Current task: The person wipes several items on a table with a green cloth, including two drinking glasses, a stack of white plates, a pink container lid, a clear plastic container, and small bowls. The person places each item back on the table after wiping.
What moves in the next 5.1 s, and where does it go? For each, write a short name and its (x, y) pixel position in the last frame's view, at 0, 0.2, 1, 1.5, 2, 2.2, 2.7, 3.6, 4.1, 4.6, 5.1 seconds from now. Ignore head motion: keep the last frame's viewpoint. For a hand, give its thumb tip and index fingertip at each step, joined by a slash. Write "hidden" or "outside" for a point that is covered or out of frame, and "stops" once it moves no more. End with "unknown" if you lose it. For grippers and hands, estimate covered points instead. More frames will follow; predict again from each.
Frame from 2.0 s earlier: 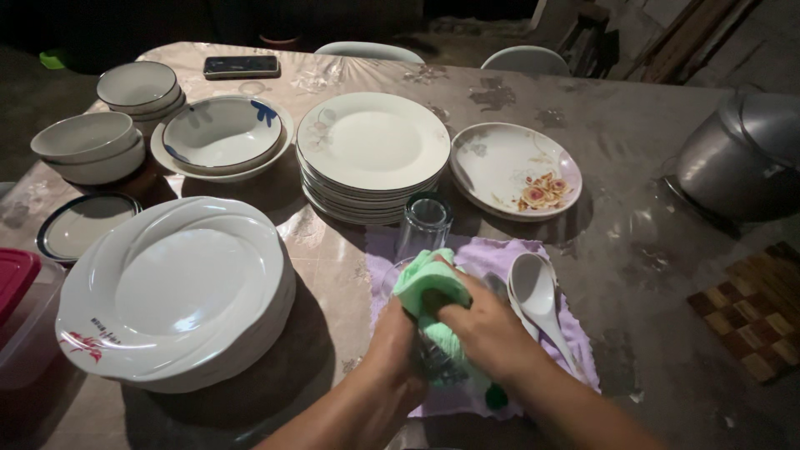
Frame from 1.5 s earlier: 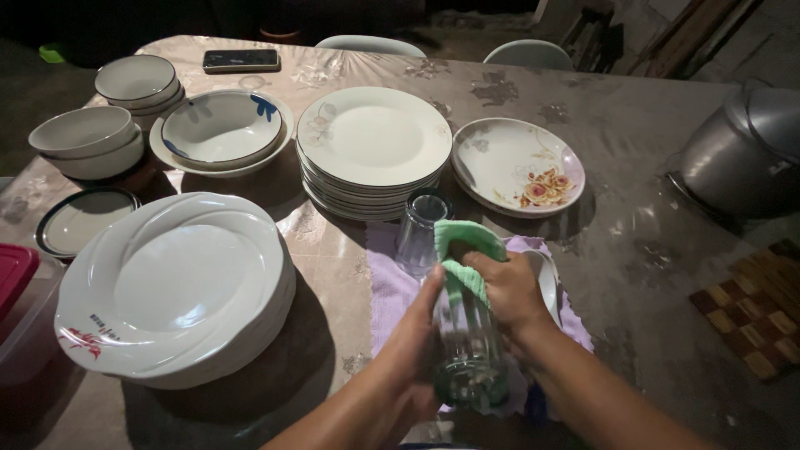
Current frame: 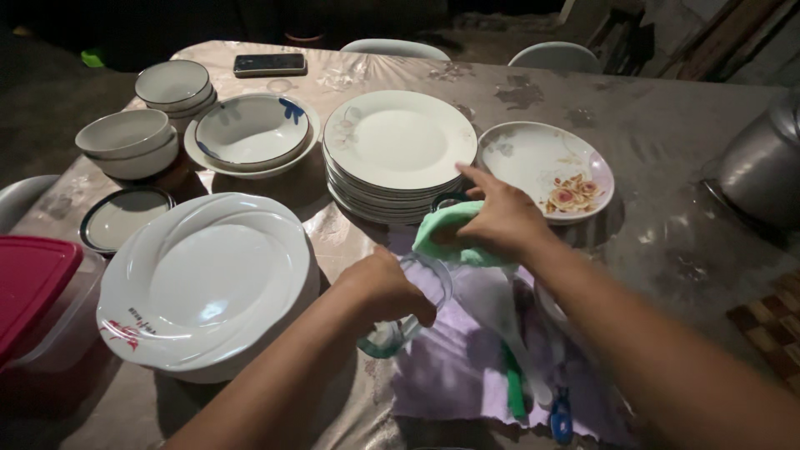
green cloth: (450, 235) (447, 236) (549, 226) (545, 229) (610, 256) (601, 323) (572, 338) (518, 323) (536, 326) (542, 217) (493, 219)
clear drinking glass with green base: (406, 310) (407, 297) (472, 249) (464, 215) (469, 223) (471, 227) (471, 227) (471, 227) (494, 261) (494, 311) (495, 312)
clear drinking glass with green base: (448, 206) (448, 211) (546, 228) (543, 217) (537, 224) (537, 224) (537, 224) (537, 224) (537, 224) (524, 222) (474, 246)
translucent white rice paddle: (500, 319) (500, 319) (500, 319) (500, 319) (500, 319) (500, 319) (504, 312) (542, 289) (544, 282) (545, 326) (545, 326)
green-handled utensil: (514, 381) (514, 381) (514, 381) (514, 381) (514, 381) (514, 381) (526, 373) hidden hidden (573, 392) (573, 392)
left hand: (424, 321)/(388, 290) (415, 316)/(391, 290) (453, 249)/(473, 220) (491, 237)/(498, 217) (487, 205)/(497, 172) (495, 334)/(495, 313) (528, 341)/(515, 351) (483, 246)/(417, 200) (511, 292)/(475, 242) (498, 360)/(457, 276) (470, 373)/(422, 278)
right hand: (441, 241)/(461, 168) (438, 242)/(454, 190) (542, 233)/(543, 190) (545, 240)/(541, 186) (609, 246)/(604, 232) (565, 309)/(614, 316) (568, 347)/(600, 310) (523, 342)/(536, 313) (534, 340)/(552, 312) (520, 231)/(554, 182) (476, 237)/(492, 188)

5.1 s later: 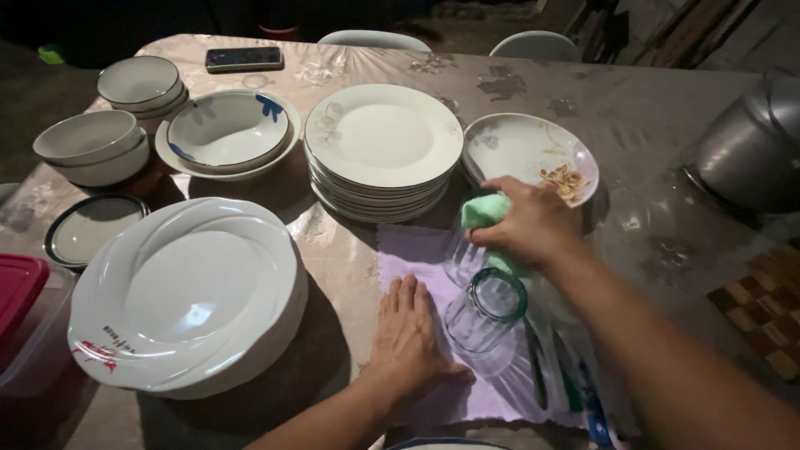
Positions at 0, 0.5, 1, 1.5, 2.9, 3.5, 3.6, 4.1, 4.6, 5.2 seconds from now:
green cloth: (488, 220) (542, 216) (382, 261) (401, 305) (292, 305) (312, 307) (310, 308) (297, 298) (293, 311) (290, 308)
stack of white plates with red logo: (185, 294) (185, 294) (185, 294) (185, 294) (194, 297) (216, 291) (217, 285) (210, 273) (207, 279) (203, 275)
left hand: (467, 377)/(415, 281) (433, 355)/(404, 291) (373, 237)/(412, 232) (321, 279)/(316, 267) (112, 292)/(132, 303) (131, 278)/(154, 288) (135, 269)/(159, 285) (135, 253)/(148, 268) (131, 258)/(148, 278) (131, 260)/(134, 278)
right hand: (470, 239)/(485, 188) (518, 214)/(540, 196) (374, 285)/(377, 227) (420, 303)/(383, 274) (260, 263)/(266, 266) (286, 261)/(288, 262) (286, 255)/(287, 257) (273, 245)/(276, 248) (267, 252)/(276, 264) (266, 254)/(277, 261)

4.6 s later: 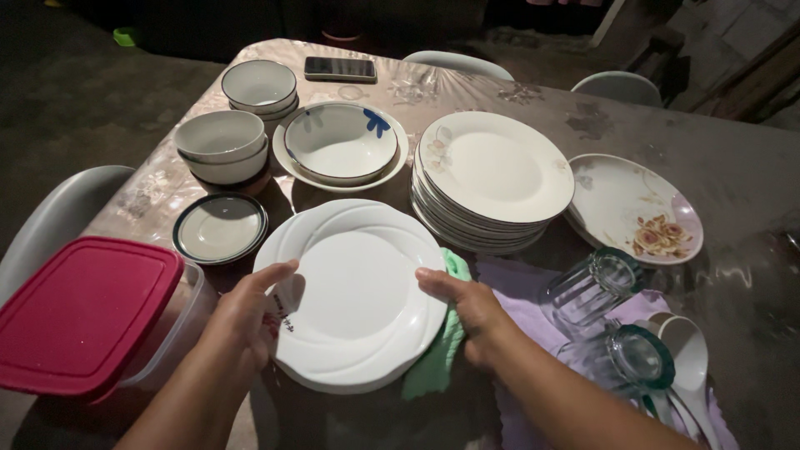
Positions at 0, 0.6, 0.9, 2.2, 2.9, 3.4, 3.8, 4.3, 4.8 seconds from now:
green cloth: (441, 335) (438, 332) (438, 337) (454, 340) (556, 297) (585, 182) (584, 184) (590, 187) (602, 184)
stack of white plates with red logo: (351, 291) (348, 288) (348, 290) (364, 293) (467, 213) (528, 113) (528, 121) stops
left hand: (290, 265)/(294, 284) (290, 267)/(288, 283) (292, 268)/(297, 284) (314, 276)/(314, 292) (387, 201)/(393, 211) (480, 96)/(479, 108) (481, 110)/(481, 118) (481, 118)/(475, 124) (483, 123)/(471, 130)
right hand: (424, 275)/(416, 284) (421, 276)/(418, 281) (419, 277)/(413, 284) (435, 281)/(429, 288) (553, 207)/(541, 216) (589, 116)/(580, 118) (583, 123)/(575, 125) (577, 126)/(573, 137) (581, 128)/(584, 143)

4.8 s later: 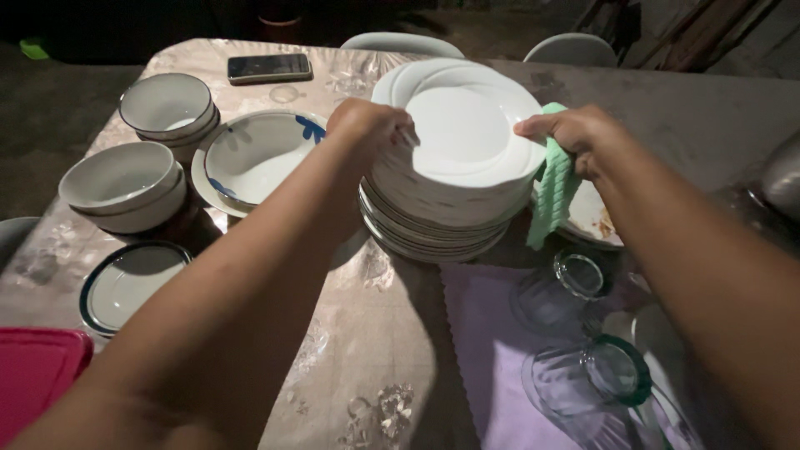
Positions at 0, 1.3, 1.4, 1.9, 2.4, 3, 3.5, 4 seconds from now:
green cloth: (552, 185) outside outside outside (327, 341) (345, 329) (358, 357) (407, 295)
stack of white plates with red logo: (459, 129) (434, 170) stops
pink container lid: (35, 369) outside outside (2, 415) (388, 373) (404, 371) (353, 298) (372, 292)
left hand: (412, 134)/(401, 141) outside outside outside outside/(331, 390) outside/(347, 393) (302, 444)/(306, 332) outside/(292, 332)
right hand: (522, 126)/(528, 141) (235, 448)/(220, 410) outside/(197, 413) (253, 360)/(272, 409) (290, 361)/(283, 304) (309, 329)/(320, 271) (297, 392)/(297, 313) (403, 288)/(384, 286)

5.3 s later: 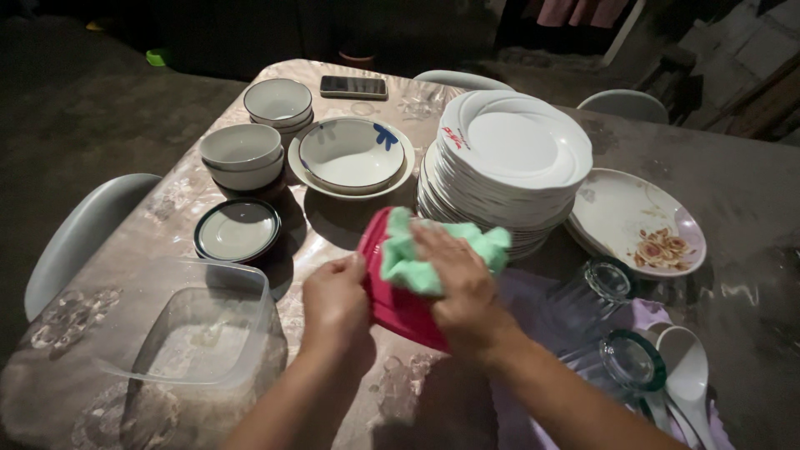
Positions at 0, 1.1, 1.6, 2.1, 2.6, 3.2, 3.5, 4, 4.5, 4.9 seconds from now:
green cloth: (431, 252) (456, 264) (475, 284) (372, 332) (399, 294) (424, 264) (454, 247) (423, 263) (449, 261) (421, 261)
pink container lid: (410, 285) (407, 284) (417, 318) (375, 278) (412, 326) (388, 284) (407, 283) (374, 295) (422, 330) (453, 358)
left hand: (357, 252)/(374, 261) (336, 265)/(352, 268) (319, 276)/(367, 295) (308, 229)/(395, 250) (352, 252)/(426, 260) (322, 233)/(394, 235) (320, 248)/(401, 244) (438, 332)/(447, 319) (320, 259)/(376, 270) (406, 280)/(422, 281)
right hand: (447, 297)/(414, 235) (463, 268)/(450, 256) (473, 273)/(462, 258) (389, 357)/(358, 304) (410, 310)/(382, 256) (441, 275)/(432, 224) (477, 268)/(458, 245) (440, 279)/(421, 256) (476, 273)/(444, 251) (451, 265)/(431, 240)

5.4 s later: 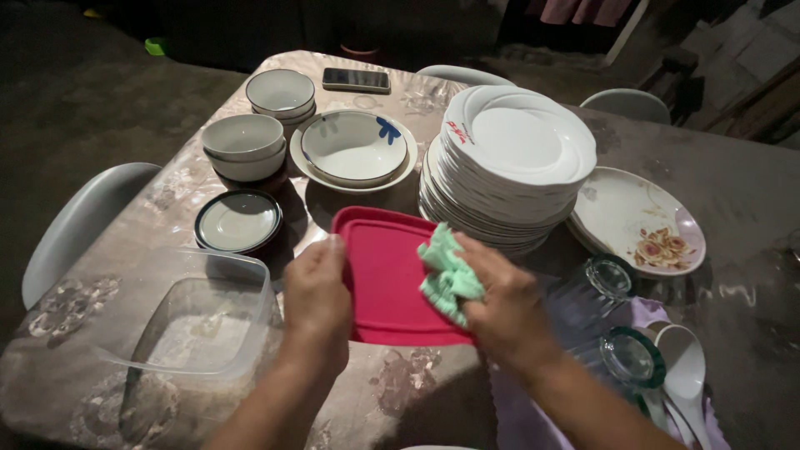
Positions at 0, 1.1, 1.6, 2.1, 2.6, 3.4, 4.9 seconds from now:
green cloth: (448, 275) (410, 262) (457, 251) (495, 224) (425, 265) (478, 246) outside
pink container lid: (400, 276) (403, 294) (408, 275) (430, 320) (422, 293) (424, 288) (718, 265)
left hand: (331, 240)/(359, 262) (359, 259)/(383, 285) (347, 245)/(369, 269) (392, 279)/(405, 287) (365, 239)/(391, 267) (351, 264)/(383, 281) (439, 284)/(441, 278)
right hand: (462, 286)/(448, 249) (431, 280)/(419, 219) (478, 264)/(458, 230) (502, 215)/(524, 199) (442, 301)/(422, 268) (481, 272)/(466, 250) (707, 270)/(707, 249)

